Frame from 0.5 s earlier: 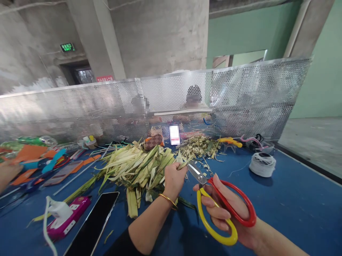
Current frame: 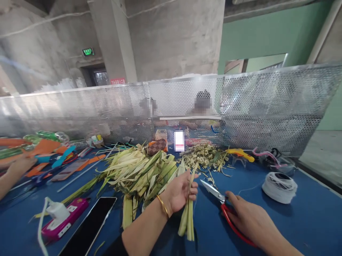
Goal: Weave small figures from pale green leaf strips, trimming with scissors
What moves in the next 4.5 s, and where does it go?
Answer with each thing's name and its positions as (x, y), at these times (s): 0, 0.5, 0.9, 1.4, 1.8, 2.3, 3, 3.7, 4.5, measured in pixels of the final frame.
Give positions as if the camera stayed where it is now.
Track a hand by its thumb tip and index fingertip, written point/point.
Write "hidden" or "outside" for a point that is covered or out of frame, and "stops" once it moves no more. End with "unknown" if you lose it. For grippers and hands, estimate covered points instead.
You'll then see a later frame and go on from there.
tied bunch of pale green leaf strips: (189, 203) (200, 211) (223, 175) (209, 184) (205, 186) (208, 193) (202, 194) (208, 202) (200, 193)
scissors with red and yellow handles: (229, 206) (235, 214) stops
left hand: (194, 171)/(198, 177) (193, 183)/(196, 179) (200, 187)/(206, 190) (212, 202)/(215, 207) (210, 198)/(212, 206) (205, 193)/(210, 201) (193, 182)/(205, 194) (217, 213)/(219, 210) (201, 188)/(209, 193)
right hand: (224, 206)/(224, 200) (204, 202)/(189, 197) (213, 176)/(221, 189) (216, 174)/(215, 179) (219, 177)/(222, 180) (207, 205)/(203, 211) (213, 188)/(212, 193) (208, 188)/(215, 197) (216, 202)/(226, 217)

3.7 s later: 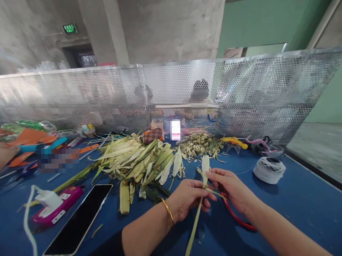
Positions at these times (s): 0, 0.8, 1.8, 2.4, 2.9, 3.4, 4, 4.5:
tied bunch of pale green leaf strips: (205, 185) (196, 177) (205, 194) (188, 177) (199, 182) (205, 183) (205, 180) (197, 180)
left hand: (213, 195)/(215, 192) (198, 172)/(205, 177) (220, 201)/(223, 211) (192, 170)/(193, 167) (206, 179)/(209, 179) (205, 174)/(201, 175) (210, 181)/(206, 181) (203, 177)/(201, 177)
right hand: (205, 172)/(211, 180) (212, 185)/(221, 198) (197, 180)/(205, 190) (200, 209)/(200, 207) (210, 191)/(204, 192) (206, 175)/(212, 185) (206, 175)/(209, 187) (206, 198)/(196, 198)

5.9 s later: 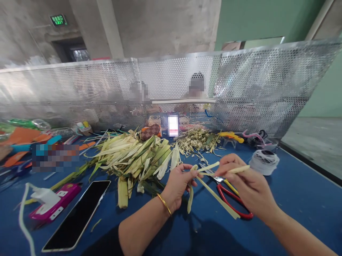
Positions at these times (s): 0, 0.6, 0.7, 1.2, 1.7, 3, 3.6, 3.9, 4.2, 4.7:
tied bunch of pale green leaf strips: (199, 175) (203, 178) (203, 178) (204, 178) (205, 179) (204, 182) (209, 184) (213, 189) (210, 189) (214, 190)
left hand: (200, 171)/(193, 170) (204, 175)/(201, 175) (203, 176)/(201, 175) (202, 176)/(200, 174) (206, 178)/(206, 178) (204, 179)/(204, 178) (206, 180)/(210, 184) (214, 189)/(214, 192) (220, 190)/(216, 191) (215, 190)/(217, 197)
right hand: (224, 171)/(215, 177) (204, 176)/(216, 195) (203, 177)/(216, 196) (203, 179)/(216, 198) (202, 176)/(209, 181) (205, 176)/(214, 184) (207, 172)/(204, 176) (207, 171)/(211, 178) (220, 157)/(223, 167) (226, 157)/(225, 158)

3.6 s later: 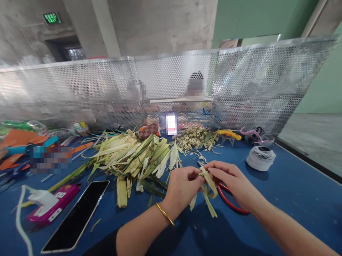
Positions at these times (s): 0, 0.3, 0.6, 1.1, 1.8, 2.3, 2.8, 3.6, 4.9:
tied bunch of pale green leaf strips: (207, 181) (211, 186) (208, 186) (212, 187) (192, 168) (191, 168) (190, 169) (205, 183) (195, 169)
left hand: (204, 177)/(208, 181) (212, 186)/(212, 189) (217, 187)/(214, 187) (213, 187)/(215, 193) (193, 165)/(198, 167) (194, 165)/(196, 163) (198, 168)/(196, 167) (213, 181)/(211, 187) (203, 168)/(200, 167)
right hand: (205, 169)/(202, 174) (205, 168)/(209, 175) (217, 155)/(220, 164) (224, 154)/(223, 156) (215, 171)/(215, 179) (189, 198)/(207, 212) (207, 175)/(209, 181) (203, 168)/(209, 177) (195, 182)/(198, 189)

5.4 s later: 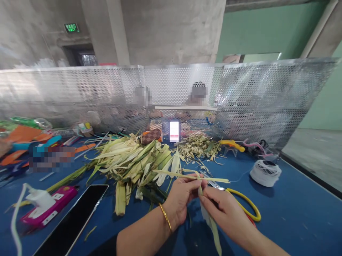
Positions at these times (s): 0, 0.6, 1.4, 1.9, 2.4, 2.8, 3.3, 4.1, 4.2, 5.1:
tied bunch of pale green leaf strips: (199, 182) (193, 176) (207, 176) (203, 183) (203, 187) (201, 190) (197, 178) (214, 213) (208, 204) (198, 192)
left hand: (205, 181)/(202, 177) (197, 171)/(198, 175) (195, 169)/(203, 172) (208, 181)/(207, 179) (205, 177)/(210, 180) (204, 186)/(205, 191) (199, 175)/(199, 180) (217, 197)/(222, 222) (204, 188)/(217, 207) (195, 174)/(206, 183)
right hand: (201, 194)/(211, 211) (213, 183)/(210, 181) (212, 180)/(214, 190) (211, 184)/(211, 193) (215, 182)/(209, 185) (217, 182)/(208, 179) (204, 190)/(203, 205) (212, 183)/(215, 190) (215, 189)/(216, 195) (202, 207)/(194, 208)

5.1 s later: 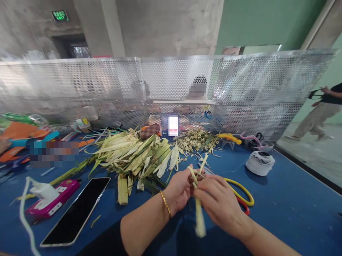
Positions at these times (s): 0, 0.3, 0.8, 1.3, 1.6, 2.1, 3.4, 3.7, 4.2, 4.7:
tied bunch of pale green leaf strips: (196, 181) (202, 176) (202, 175) (206, 180) (208, 176) (202, 175) (206, 176) (207, 176) (211, 188) (223, 202)
left hand: (194, 166)/(204, 173) (201, 164)/(207, 174) (202, 172)/(203, 172) (207, 176)/(205, 179) (214, 182)/(213, 187) (204, 176)/(204, 179) (203, 177)/(204, 178) (204, 177)/(205, 178) (209, 190)/(205, 198) (221, 206)/(227, 215)
right hand: (200, 194)/(193, 195) (204, 170)/(204, 177) (202, 173)/(206, 180) (209, 178)/(204, 180) (210, 172)/(214, 183) (209, 175)/(211, 182) (210, 181)/(218, 198) (209, 180)/(217, 197) (207, 183)/(209, 183) (216, 164)/(223, 173)

